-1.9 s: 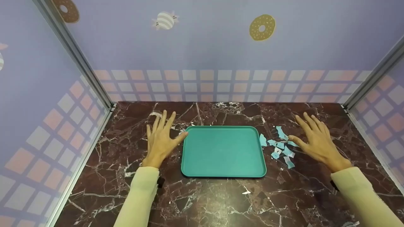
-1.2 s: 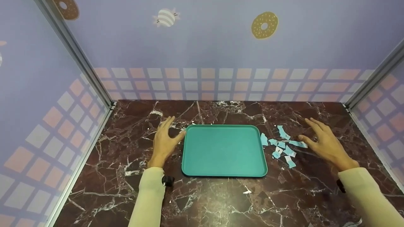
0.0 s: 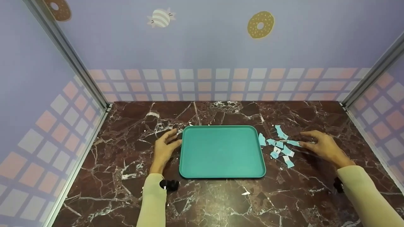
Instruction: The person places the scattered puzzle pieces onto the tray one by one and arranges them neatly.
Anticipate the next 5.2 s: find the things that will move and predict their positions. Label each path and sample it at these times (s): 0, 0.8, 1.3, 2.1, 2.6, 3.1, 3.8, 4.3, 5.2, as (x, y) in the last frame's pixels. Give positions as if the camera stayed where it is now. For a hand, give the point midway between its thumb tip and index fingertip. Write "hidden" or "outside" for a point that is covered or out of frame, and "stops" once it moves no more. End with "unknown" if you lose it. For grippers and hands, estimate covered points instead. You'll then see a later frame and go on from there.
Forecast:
long light blue puzzle piece with white end: (294, 143) (294, 143) (294, 143) (292, 135) (274, 133) (258, 133) (241, 134) (232, 131) (217, 130)
right hand: (297, 136) (297, 141) (297, 143) (295, 136) (277, 134) (262, 133) (245, 134) (235, 130) (221, 129)

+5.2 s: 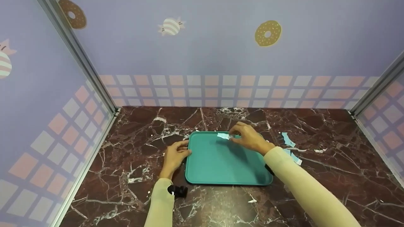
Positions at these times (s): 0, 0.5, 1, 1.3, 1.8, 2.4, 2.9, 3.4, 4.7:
long light blue puzzle piece with white end: (224, 136) (218, 136) (209, 137) (207, 138) (204, 140) stops
right hand: (227, 135) (221, 134) (212, 135) (209, 136) (206, 137) (204, 137) (204, 138) (211, 136) (251, 130)

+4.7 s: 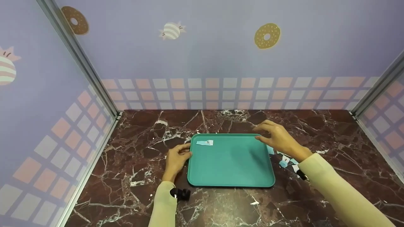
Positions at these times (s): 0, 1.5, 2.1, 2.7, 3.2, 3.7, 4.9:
notched light blue puzzle piece: (297, 161) (297, 161) (295, 159) (295, 158) (296, 158) (296, 157) (289, 151)
right hand: (252, 132) (291, 151) (294, 156) (293, 157) (294, 157) (294, 157) (286, 150)

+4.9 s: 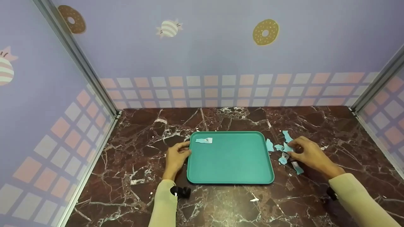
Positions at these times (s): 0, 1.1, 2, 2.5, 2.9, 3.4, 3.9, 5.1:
notched light blue puzzle piece: (288, 148) (262, 141) (240, 137) (232, 136) (226, 137) (222, 138) (219, 140) (219, 141)
right hand: (286, 147) (259, 140) (238, 137) (229, 135) (224, 135) (220, 137) stops

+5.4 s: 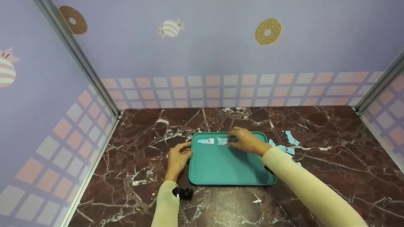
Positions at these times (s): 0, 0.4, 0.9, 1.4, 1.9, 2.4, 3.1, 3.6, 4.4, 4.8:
small squarish light blue puzzle piece: (290, 151) (290, 151) (290, 151) (290, 151) (290, 151) (290, 151) (290, 150) (291, 150) (284, 144) (272, 141)
right hand: (226, 139) (235, 138) (253, 137) (269, 138) (278, 140) (288, 143) (288, 148) (289, 149) (282, 141) (269, 138)

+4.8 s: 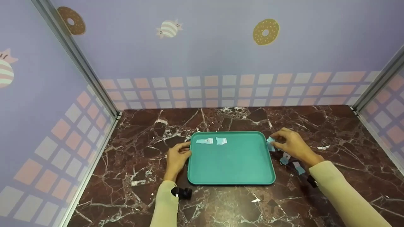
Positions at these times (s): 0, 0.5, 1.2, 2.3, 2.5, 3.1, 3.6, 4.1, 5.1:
small squarish light blue puzzle piece: (270, 140) (256, 136) (240, 137) (235, 141) stops
right hand: (268, 138) (253, 135) (237, 135) (232, 138) (234, 139) (233, 139) (233, 139) (239, 137) (269, 130)

